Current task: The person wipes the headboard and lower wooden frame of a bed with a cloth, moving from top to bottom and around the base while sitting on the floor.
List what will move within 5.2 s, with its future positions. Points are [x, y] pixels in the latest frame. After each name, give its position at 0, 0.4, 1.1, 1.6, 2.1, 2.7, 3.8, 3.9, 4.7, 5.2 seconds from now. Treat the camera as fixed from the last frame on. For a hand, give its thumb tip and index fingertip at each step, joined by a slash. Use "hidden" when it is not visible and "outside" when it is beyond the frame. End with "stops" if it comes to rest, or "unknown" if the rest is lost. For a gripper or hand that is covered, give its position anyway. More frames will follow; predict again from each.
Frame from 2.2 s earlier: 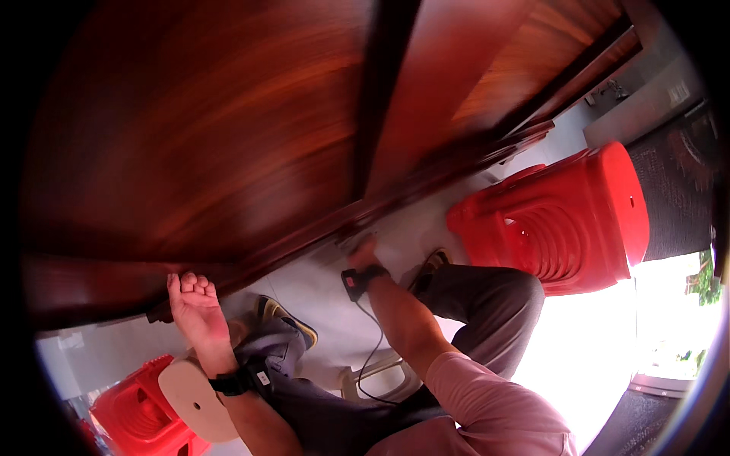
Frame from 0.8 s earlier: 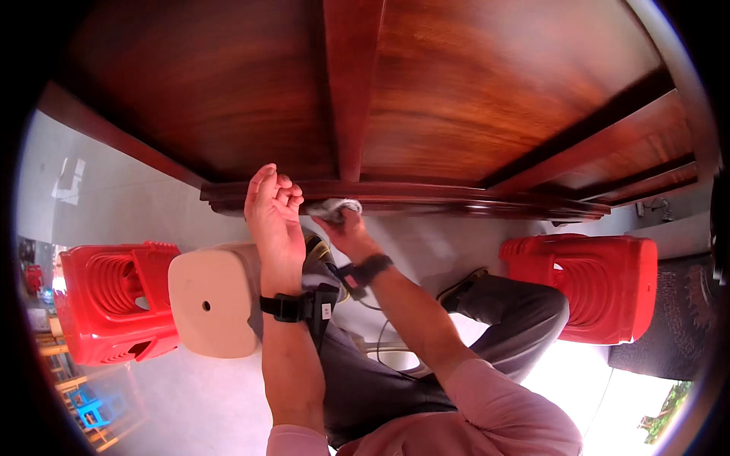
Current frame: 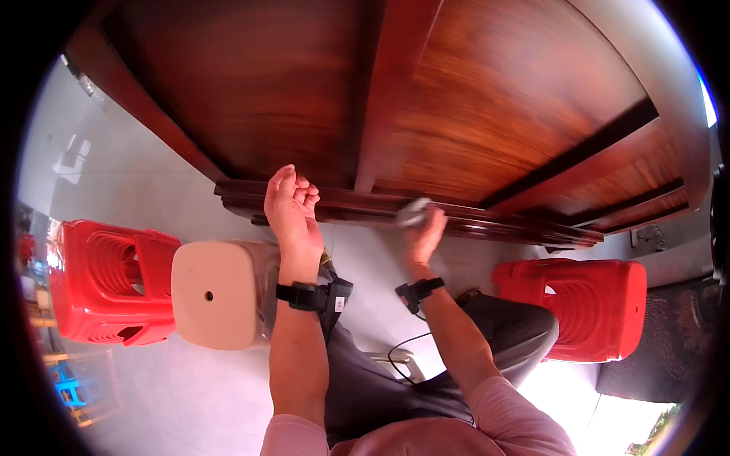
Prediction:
grey cloth: [414, 213] [286, 178] [375, 201] [395, 230] [237, 219] [280, 201] [368, 220] [375, 217] [436, 240] [462, 255]
left hand: [293, 170]/[293, 167] [276, 180]/[276, 177] [314, 168]/[317, 166] [307, 169]/[308, 166] [280, 178]/[279, 173] [276, 181]/[275, 175] [296, 170]/[294, 166] [297, 169]/[295, 165] [443, 240]/[442, 215] [461, 262]/[462, 247]
right hand: [417, 224]/[422, 208] [297, 209]/[280, 200] [363, 225]/[359, 215] [411, 225]/[402, 211] [250, 210]/[242, 199] [296, 205]/[284, 187] [387, 215]/[385, 202] [387, 215]/[383, 200] [459, 248]/[460, 239] [468, 262]/[466, 250]

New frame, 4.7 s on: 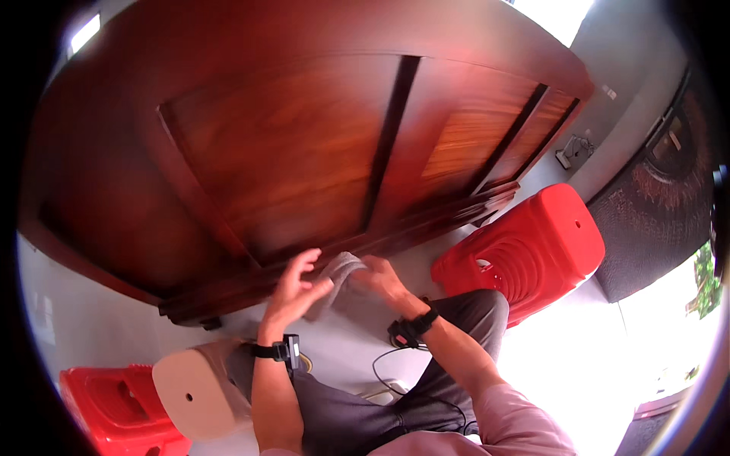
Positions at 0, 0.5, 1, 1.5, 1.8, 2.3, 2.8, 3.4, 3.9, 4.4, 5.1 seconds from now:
grey cloth: [335, 279] [356, 281] [371, 273] [347, 283] [353, 300] [359, 296] [361, 293] [360, 297] [337, 304] [357, 314] [358, 164]
tall red plastic stool: [525, 253] [525, 253] [525, 253] [525, 253] [529, 250] [526, 253] [526, 251] [528, 256] [534, 257] [544, 250] [544, 250]
left hand: [324, 279]/[318, 260] [356, 288]/[354, 275] [356, 269]/[353, 269] [341, 268]/[338, 256] [353, 289]/[353, 279] [355, 281]/[353, 274] [352, 278]/[350, 270] [354, 283]/[352, 274] [334, 293]/[330, 285] [352, 294]/[353, 292] [335, 137]/[321, 128]
right hand: [356, 276]/[357, 268] [362, 285]/[359, 275] [377, 303]/[376, 287] [554, 277]/[570, 258] [551, 256]/[567, 237] [559, 262]/[574, 243] [559, 257]/[577, 240] [564, 250]/[584, 239] [570, 248]/[589, 239] [468, 337]/[471, 332] [452, 339]/[450, 332]

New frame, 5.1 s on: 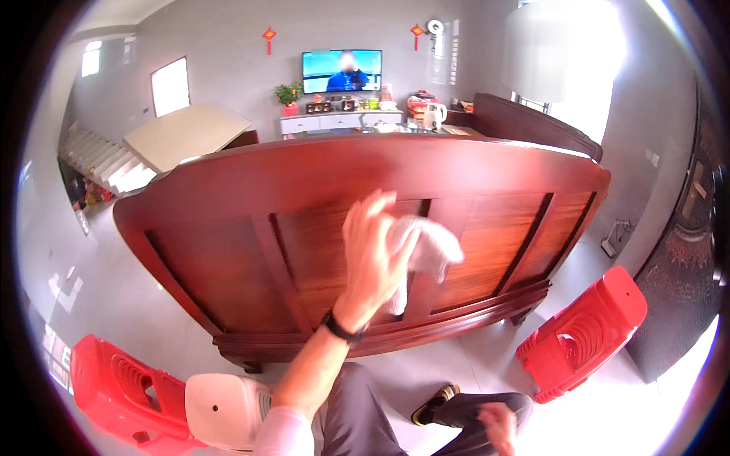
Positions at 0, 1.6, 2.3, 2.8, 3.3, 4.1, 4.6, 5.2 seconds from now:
grey cloth: [422, 251] [324, 135] hidden hidden hidden [446, 296] [483, 283] [480, 139]
left hand: [408, 231]/[399, 224] [328, 123]/[323, 110] [434, 128]/[415, 121] unknown
right hand: [486, 414]/[485, 408] [450, 452]/outside [407, 325]/[407, 324] unknown

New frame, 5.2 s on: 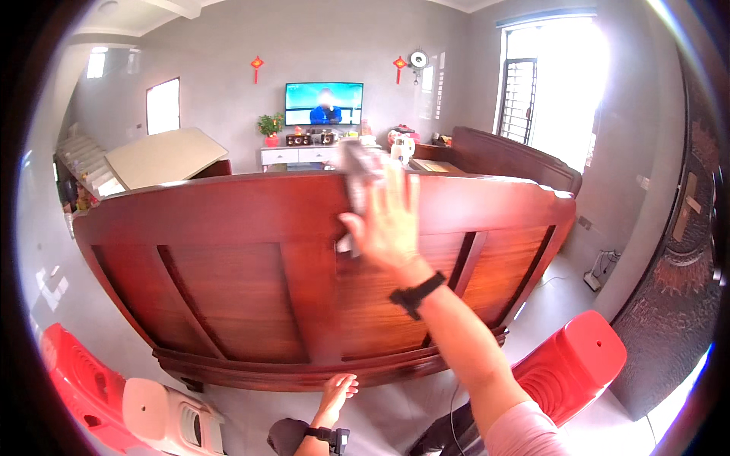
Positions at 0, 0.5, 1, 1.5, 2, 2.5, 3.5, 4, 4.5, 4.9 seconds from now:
grey cloth: [356, 182] [493, 175] [482, 197] [422, 182] [374, 170] [453, 169] [490, 217] [466, 258] [440, 246] [365, 248]
right hand: [352, 213]/[378, 174] [459, 196]/[495, 177] [446, 217]/[482, 195] [417, 173]/[416, 167] [371, 196]/[378, 161] [437, 215]/[449, 185] [466, 231]/[493, 208] [457, 259]/[482, 233] [417, 266]/[431, 233] [359, 282]/[353, 250]

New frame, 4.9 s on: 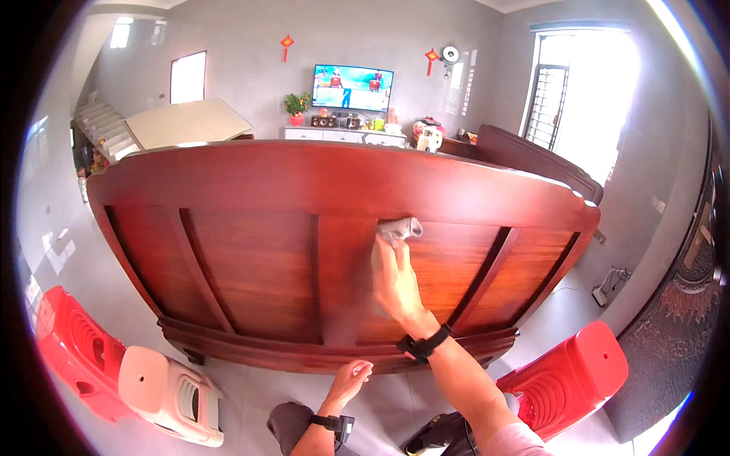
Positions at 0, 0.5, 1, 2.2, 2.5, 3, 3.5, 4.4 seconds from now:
grey cloth: [396, 234] [393, 241] [463, 258] [449, 262] [492, 254] [458, 311] [454, 303] [376, 326]
right hand: [385, 268]/[384, 235] [383, 262]/[383, 238] [447, 265]/[467, 240] [434, 276]/[450, 248] [485, 263]/[498, 233] [462, 310]/[471, 292] [456, 306]/[474, 288] [377, 322]/[377, 308]

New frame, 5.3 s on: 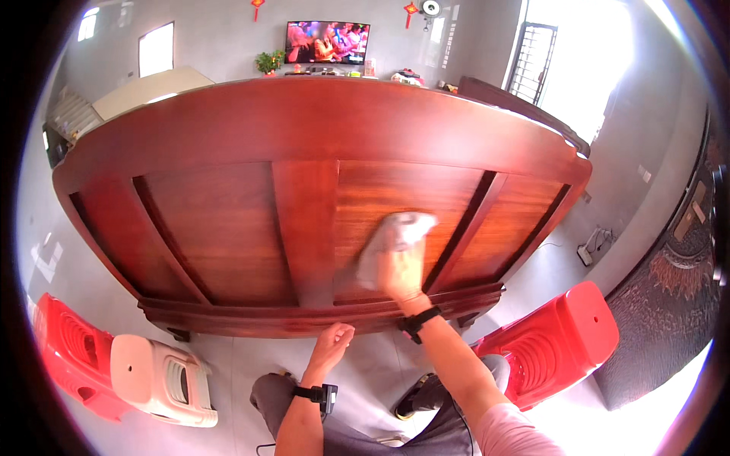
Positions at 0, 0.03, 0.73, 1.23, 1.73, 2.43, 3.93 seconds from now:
grey cloth: [394, 239] [407, 237] [417, 213] [392, 238] [462, 203] [474, 204] [422, 291]
right hand: [384, 258]/[392, 230] [396, 253]/[408, 227] [407, 239]/[416, 209] [388, 274]/[386, 256] [455, 216]/[461, 193] [469, 224]/[483, 198] [415, 304]/[422, 292]

